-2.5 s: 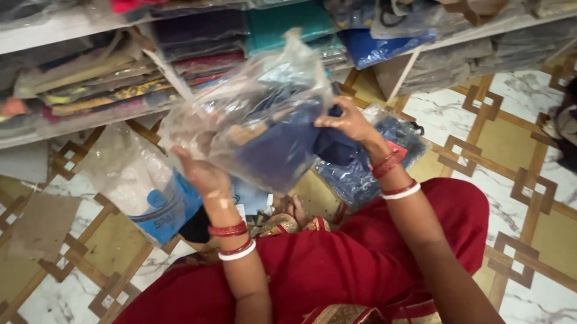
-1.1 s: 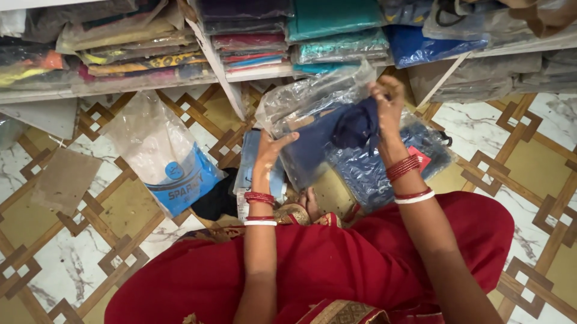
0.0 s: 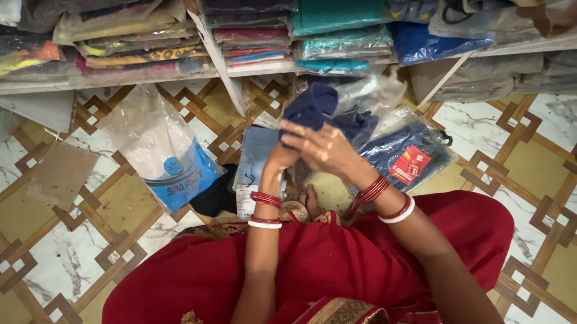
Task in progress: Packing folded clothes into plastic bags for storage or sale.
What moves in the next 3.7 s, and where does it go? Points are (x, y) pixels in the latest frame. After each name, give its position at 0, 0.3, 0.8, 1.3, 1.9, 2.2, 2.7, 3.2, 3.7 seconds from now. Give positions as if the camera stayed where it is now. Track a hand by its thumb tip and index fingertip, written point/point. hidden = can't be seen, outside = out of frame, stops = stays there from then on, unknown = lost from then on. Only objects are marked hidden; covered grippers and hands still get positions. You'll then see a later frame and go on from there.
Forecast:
clear plastic bag with navy garment: (352, 117) (321, 125) (320, 126) (316, 123) (323, 126) (321, 131) (320, 136) (314, 126) (319, 118)
crumpled navy cloth: (309, 108) (357, 82) (390, 78) (360, 115) (397, 149) stops
left hand: (312, 141)/(313, 127) (317, 148)/(308, 112) (306, 139)/(289, 106) (301, 140)/(282, 101) (299, 141)/(287, 106) (302, 142)/(293, 105) (305, 129)/(304, 120) (292, 131)/(292, 108) (296, 127)/(291, 103)
right hand: (305, 146)/(288, 134) (346, 109)/(335, 90) (377, 93)/(379, 73) (359, 97)/(360, 83) (366, 111)/(377, 66) (342, 118)/(357, 59) (335, 115)/(337, 110) (322, 131)/(327, 107) (304, 155)/(316, 110)

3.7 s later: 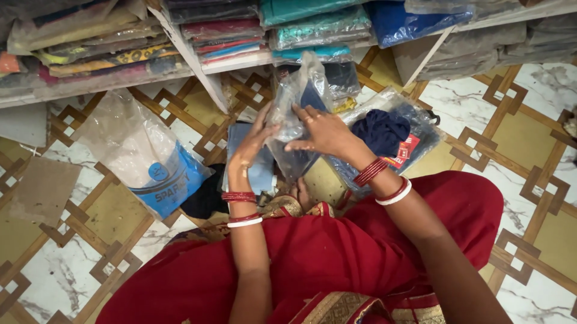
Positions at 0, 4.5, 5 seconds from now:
left hand: (276, 123)/(270, 100) (331, 138)/(331, 124) (325, 139)/(326, 127)

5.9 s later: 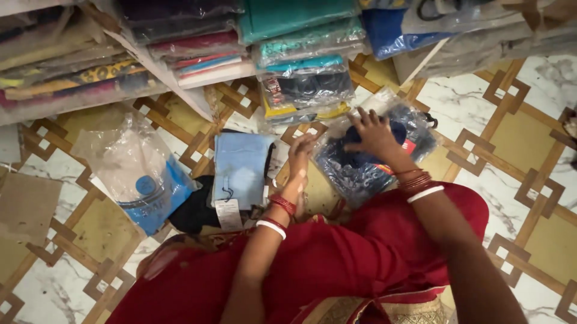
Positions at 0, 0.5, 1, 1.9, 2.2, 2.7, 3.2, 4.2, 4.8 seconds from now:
crumpled navy cloth: (374, 142) (401, 143) (398, 153) (353, 168) (303, 171) (301, 165) (289, 163) (250, 154) (272, 154)
bagged navy garment with red label: (371, 155) (371, 155) (355, 160) (281, 190) (238, 207) (235, 196) (237, 196) (212, 209) (192, 208)
left hand: (309, 143)/(311, 134) (311, 152)/(310, 144) (318, 151)/(316, 142) (283, 154)/(266, 122) (248, 141)/(244, 123) (249, 135)/(245, 116) (271, 140)/(266, 122) (256, 138)/(251, 125) (230, 137)/(217, 118)
right hand: (349, 143)/(350, 115) (408, 126)/(433, 127) (404, 132)/(417, 129) (362, 128)/(357, 104) (322, 126)/(320, 107) (321, 131)/(320, 112) (312, 122)/(315, 99) (286, 132)/(273, 115) (314, 114)/(324, 85)

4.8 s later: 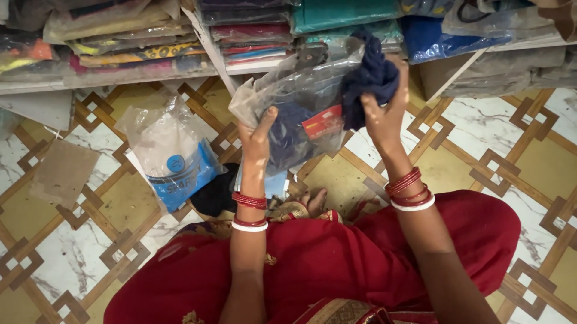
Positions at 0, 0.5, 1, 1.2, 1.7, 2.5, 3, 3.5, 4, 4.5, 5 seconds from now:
crumpled navy cloth: (370, 81) (369, 92) (375, 92) (356, 96) (347, 108) (380, 95) (338, 114) (374, 95) (385, 91) (383, 95) (365, 110)
bagged navy garment with red label: (300, 110) (301, 115) (302, 124) (304, 127) (302, 125) (311, 122) (296, 130) (307, 129) (306, 127) (300, 125) (302, 123)
left hand: (273, 109)/(262, 91) (273, 111)/(263, 96) (279, 117)/(276, 105) (285, 121)/(285, 108) (289, 121)/(290, 110) (286, 119)/(287, 109) (287, 121)/(286, 109) (284, 121)/(282, 109) (279, 117)/(275, 105) (276, 115)/(270, 100) (279, 118)/(277, 107)
right hand: (365, 92)/(378, 65) (375, 81)/(380, 61) (375, 85)/(384, 63) (355, 109)/(361, 82) (340, 127)/(350, 96) (380, 91)/(387, 67) (334, 126)/(327, 96) (373, 103)/(367, 76) (392, 94)/(392, 66) (382, 95)/(385, 70) (367, 111)/(366, 91)

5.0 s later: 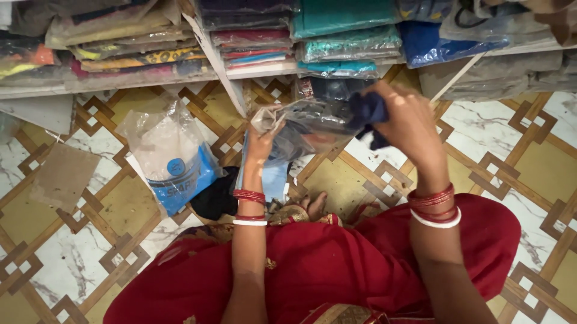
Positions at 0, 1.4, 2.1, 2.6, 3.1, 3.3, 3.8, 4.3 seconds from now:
crumpled navy cloth: (368, 115) (343, 116) (355, 121) (364, 117) (424, 104) (438, 98) (478, 91) (468, 95)
bagged navy garment with red label: (305, 128) (284, 109) (284, 109) (306, 112) (372, 73) (386, 65) (411, 62) (401, 61)
left hand: (283, 123)/(281, 111) (250, 108)/(234, 91) (246, 107)/(225, 89) (267, 113)/(245, 88) (300, 137)/(292, 110) (301, 144)/(297, 130) (291, 128)/(292, 127) (296, 125)/(295, 117)
right hand: (370, 116)/(369, 96) (344, 123)/(338, 80) (352, 122)/(354, 83) (354, 113)/(360, 83) (439, 97)/(452, 66) (457, 99)/(474, 61) (491, 85)/(504, 51) (482, 80)/(497, 57)

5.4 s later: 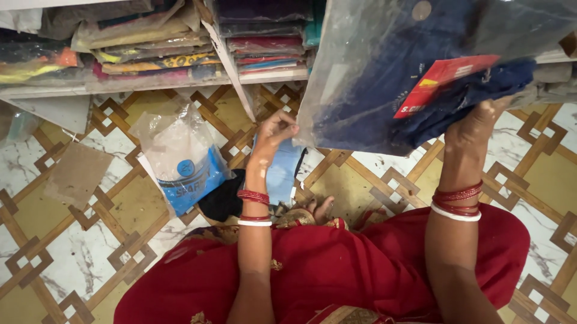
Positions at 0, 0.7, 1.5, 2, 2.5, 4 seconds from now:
crumpled navy cloth: (464, 99) (446, 102) (423, 112) (391, 122) (378, 100) (354, 121)
bagged navy garment with red label: (406, 65) (386, 73) (354, 97) (331, 113) (303, 131) (298, 150)
left hand: (299, 128)/(294, 127) (295, 124)/(295, 124) (264, 103)/(260, 92) (268, 112)/(281, 100) (261, 106)/(284, 91) (295, 121)/(315, 107)
right hand: (483, 105)/(508, 64) (460, 103)/(483, 62) (417, 97)/(430, 65) (386, 108)/(388, 79) (380, 102)/(389, 79) (333, 129)/(331, 116)

